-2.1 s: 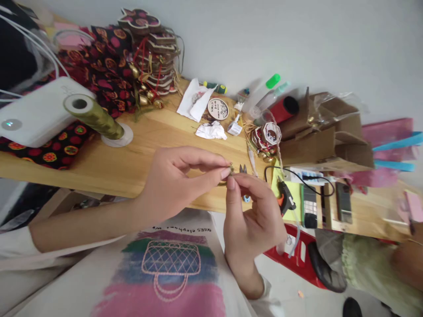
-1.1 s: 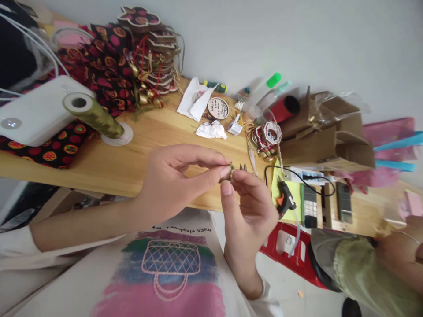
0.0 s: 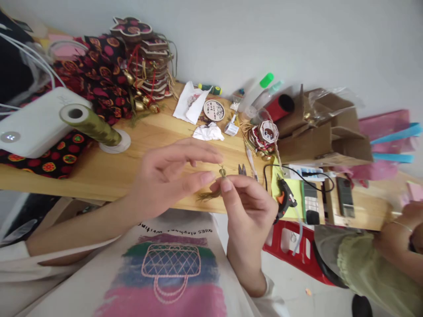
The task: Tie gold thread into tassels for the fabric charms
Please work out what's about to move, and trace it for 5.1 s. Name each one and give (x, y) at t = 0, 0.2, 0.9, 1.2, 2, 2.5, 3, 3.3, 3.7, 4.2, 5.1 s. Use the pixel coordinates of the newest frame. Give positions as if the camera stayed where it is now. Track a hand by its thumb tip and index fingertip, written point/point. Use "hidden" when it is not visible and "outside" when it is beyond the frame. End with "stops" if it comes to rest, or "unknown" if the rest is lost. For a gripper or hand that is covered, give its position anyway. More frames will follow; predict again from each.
small gold thread tassel: (221, 177) (220, 179) (222, 184) (223, 185) (217, 199) (217, 203) (214, 198) (214, 195) (214, 218) (206, 209) (209, 206)
left hand: (219, 174)/(227, 166) (225, 181)/(225, 179) (217, 177)/(221, 181) (209, 182)/(214, 191) (206, 205)/(206, 204) (202, 214)/(207, 213) (207, 213)/(210, 212) (207, 223)/(209, 219) (214, 205)/(212, 220) (217, 195)/(210, 204) (217, 196)/(209, 201)
right hand: (222, 183)/(218, 187) (222, 183)/(218, 188) (224, 185)/(221, 193) (226, 179)/(221, 189) (216, 190)/(215, 200) (213, 196)/(215, 208) (214, 194)/(215, 204) (213, 193)/(214, 201) (199, 215)/(207, 219) (203, 214)/(205, 217) (210, 215)/(209, 216)

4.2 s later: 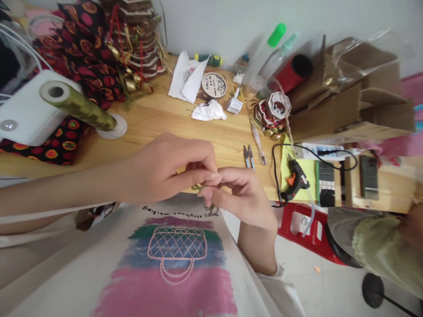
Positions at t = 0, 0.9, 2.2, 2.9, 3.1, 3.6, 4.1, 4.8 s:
small gold thread tassel: (202, 188) (204, 184) (216, 177) (220, 176) (219, 173) (223, 173) stops
left hand: (213, 173)/(206, 183) (214, 175)/(204, 179) (199, 179)/(227, 179) (203, 194)/(214, 188) (205, 186)/(212, 178) (217, 167)/(219, 175) (220, 168)/(220, 177) (222, 173)/(219, 181)
right hand: (198, 193)/(202, 197) (206, 194)/(203, 194) (216, 183)/(215, 181) (221, 182)/(223, 177) (221, 182)/(224, 177) (224, 182)/(225, 177) (224, 184)/(223, 179) (223, 186)/(225, 179)

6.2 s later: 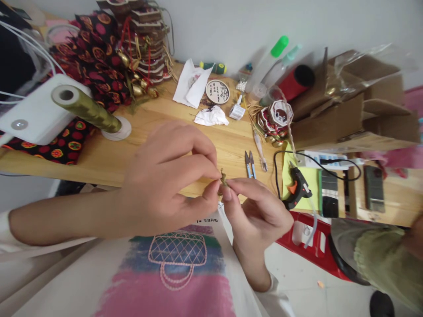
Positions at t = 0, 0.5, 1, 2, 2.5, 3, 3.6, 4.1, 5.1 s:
small gold thread tassel: (223, 180) (222, 183) (223, 183) (221, 178) (228, 171) (219, 175) (209, 192) (224, 155) (210, 176)
left hand: (220, 176)/(212, 185) (222, 182)/(223, 185) (221, 177)/(220, 184) (208, 170)/(223, 175) (216, 179)/(212, 192) (212, 179)/(206, 189) (216, 171)/(211, 179) (218, 163)/(215, 174) (216, 159)/(207, 172)
right hand: (223, 190)/(228, 184) (219, 191)/(229, 187) (220, 187)/(224, 182) (222, 181)/(224, 181) (230, 173)/(228, 180) (221, 177)/(218, 182) (213, 195)/(213, 198) (229, 159)/(224, 163) (221, 178)/(216, 184)

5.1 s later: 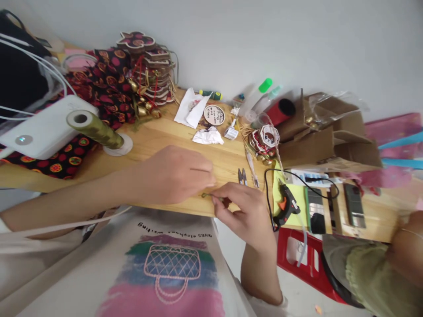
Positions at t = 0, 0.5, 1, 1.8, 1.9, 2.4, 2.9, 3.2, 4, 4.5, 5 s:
small gold thread tassel: (207, 195) (215, 206) (224, 184) (229, 186) (230, 184) (232, 182) (237, 181) (234, 183) (228, 180) (229, 184) (224, 190)
left hand: (213, 180)/(204, 191) (213, 191)/(207, 199) (217, 180)/(215, 188) (230, 181)/(223, 186) (230, 181)/(223, 185) (229, 178)/(225, 182) (232, 187)/(234, 185) (235, 192)/(237, 186) (232, 187)/(229, 184) (228, 189)/(227, 198) (228, 196)/(221, 200)
right hand: (216, 196)/(212, 202) (219, 206)/(218, 208) (229, 189)/(224, 192) (232, 192)/(233, 188) (235, 190)/(236, 186) (237, 189)/(236, 189) (240, 189)/(237, 186) (233, 190)/(232, 187) (238, 199)/(236, 186) (241, 183)/(229, 184) (248, 191)/(239, 198)

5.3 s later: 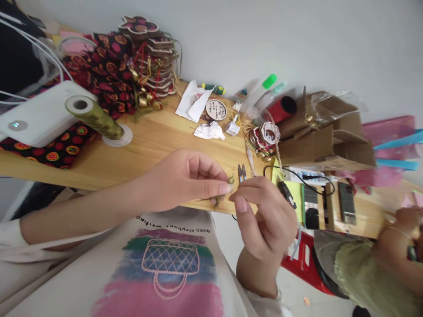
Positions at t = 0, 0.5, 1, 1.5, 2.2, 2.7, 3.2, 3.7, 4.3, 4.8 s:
small gold thread tassel: (230, 182) (234, 191) (236, 194) (236, 193) (233, 187) (233, 186) (231, 186) (230, 186) (229, 183) (229, 176)
left hand: (232, 190)/(226, 196) (232, 201)/(227, 202) (233, 205)/(228, 205) (228, 206)/(228, 202) (229, 201)/(228, 198) (232, 195)/(226, 194) (228, 193)/(223, 195) (228, 191)/(226, 197) (229, 183)/(226, 187) (227, 177)/(223, 181)
right hand: (237, 199)/(232, 206) (240, 209)/(239, 223) (240, 209)/(242, 225) (238, 208)/(244, 224) (237, 192)/(236, 202) (236, 190)/(239, 188) (235, 191)/(237, 191) (235, 187)/(232, 185) (233, 189)/(232, 183) (238, 184)/(234, 180)

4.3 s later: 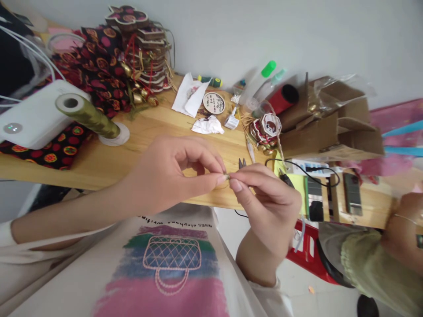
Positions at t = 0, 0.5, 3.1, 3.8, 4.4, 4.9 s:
small gold thread tassel: (227, 177) (226, 170) (231, 198) (228, 198) (227, 194) (226, 192)
left hand: (226, 177)/(224, 181) (224, 171)/(220, 175) (224, 197)/(221, 205) (223, 204)/(219, 206) (222, 195)/(217, 199) (219, 191)/(216, 201)

